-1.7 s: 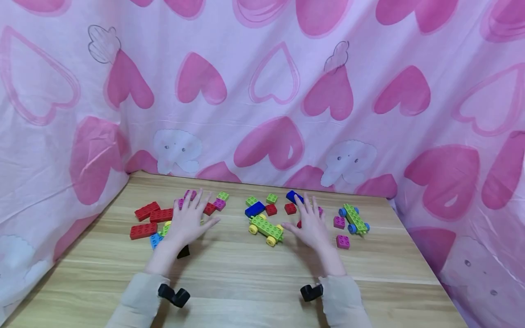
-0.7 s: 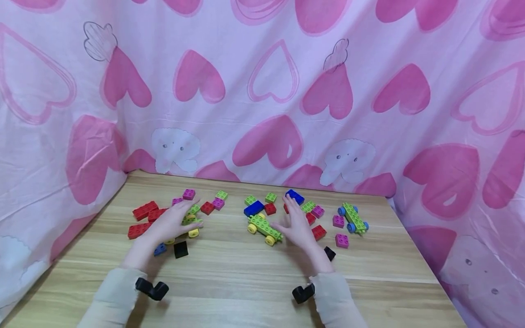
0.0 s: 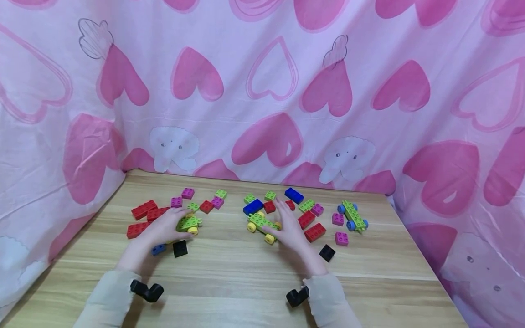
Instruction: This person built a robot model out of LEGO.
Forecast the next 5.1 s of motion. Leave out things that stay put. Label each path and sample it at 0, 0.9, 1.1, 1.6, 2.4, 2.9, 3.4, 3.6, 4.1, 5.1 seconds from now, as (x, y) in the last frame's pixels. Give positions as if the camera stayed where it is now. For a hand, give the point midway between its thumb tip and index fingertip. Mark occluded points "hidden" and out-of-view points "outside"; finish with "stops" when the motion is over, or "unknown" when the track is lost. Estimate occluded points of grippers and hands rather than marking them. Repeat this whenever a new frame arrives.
lime green car base with yellow wheels: (180, 228) (180, 227) (180, 227) (182, 223) (201, 218) (216, 219) (226, 231) (227, 234) (231, 245) (232, 251)
left hand: (192, 225) (185, 227) (184, 226) (187, 222) (205, 216) (219, 218) (230, 230) (232, 235) (236, 246) (237, 252)
right hand: (268, 213) (265, 215) (264, 215) (263, 216) (251, 217) (240, 220) (238, 226) (240, 229) (241, 241) (241, 247)

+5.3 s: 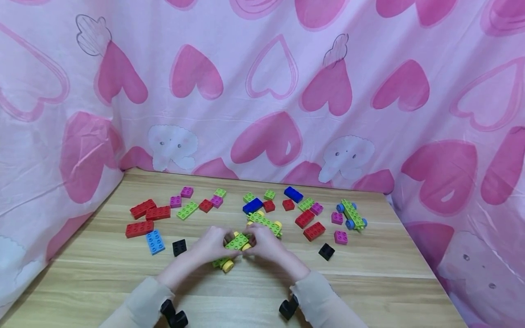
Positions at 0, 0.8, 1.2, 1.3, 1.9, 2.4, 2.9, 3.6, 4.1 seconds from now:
left hand: (238, 250) (232, 250) (231, 255) (231, 255) (231, 255) (231, 255) (232, 255) (233, 254) (227, 228)
right hand: (241, 246) (240, 247) (240, 247) (240, 247) (239, 247) (236, 250) (233, 256) stops

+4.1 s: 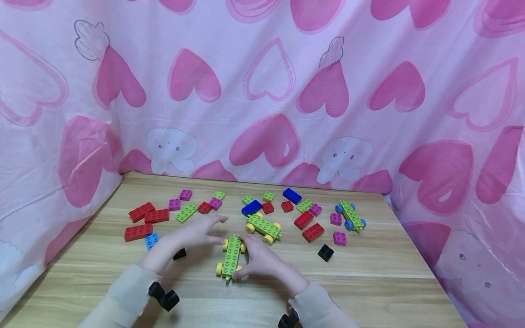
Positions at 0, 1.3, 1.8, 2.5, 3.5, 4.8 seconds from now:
magenta square brick: (215, 203) (215, 203) (215, 203) (217, 203) (217, 199) (228, 216)
left hand: (226, 230) (214, 203) (216, 203) (215, 205) (217, 200) (227, 217)

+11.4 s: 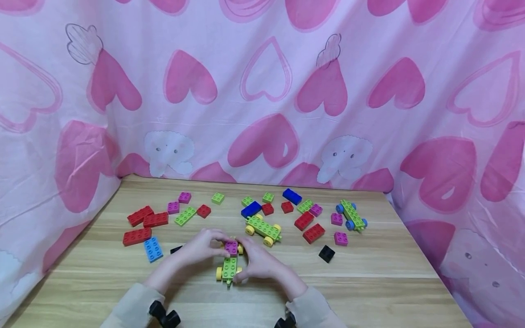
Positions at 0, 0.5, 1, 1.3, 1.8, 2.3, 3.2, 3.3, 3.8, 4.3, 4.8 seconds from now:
left hand: (233, 250) (217, 236) (189, 216) (184, 213) (187, 217) (186, 218) (186, 221) stops

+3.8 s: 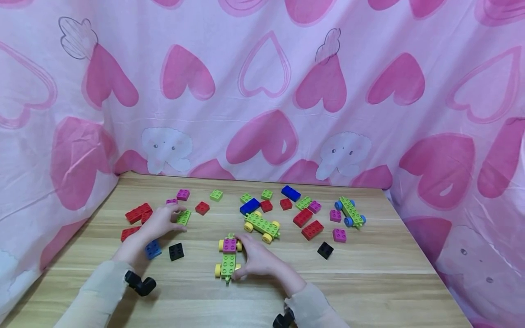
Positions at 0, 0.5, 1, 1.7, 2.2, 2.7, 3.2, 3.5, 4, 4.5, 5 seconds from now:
lime green rectangular plate: (184, 217) (183, 218) (183, 219) (184, 220) (188, 217) (202, 219) (215, 228) (222, 233) (227, 241) stops
left hand: (186, 220) (186, 221) (183, 222) (184, 222) (189, 217) (203, 221) (218, 230) (225, 236) (230, 243) (232, 245) (232, 247)

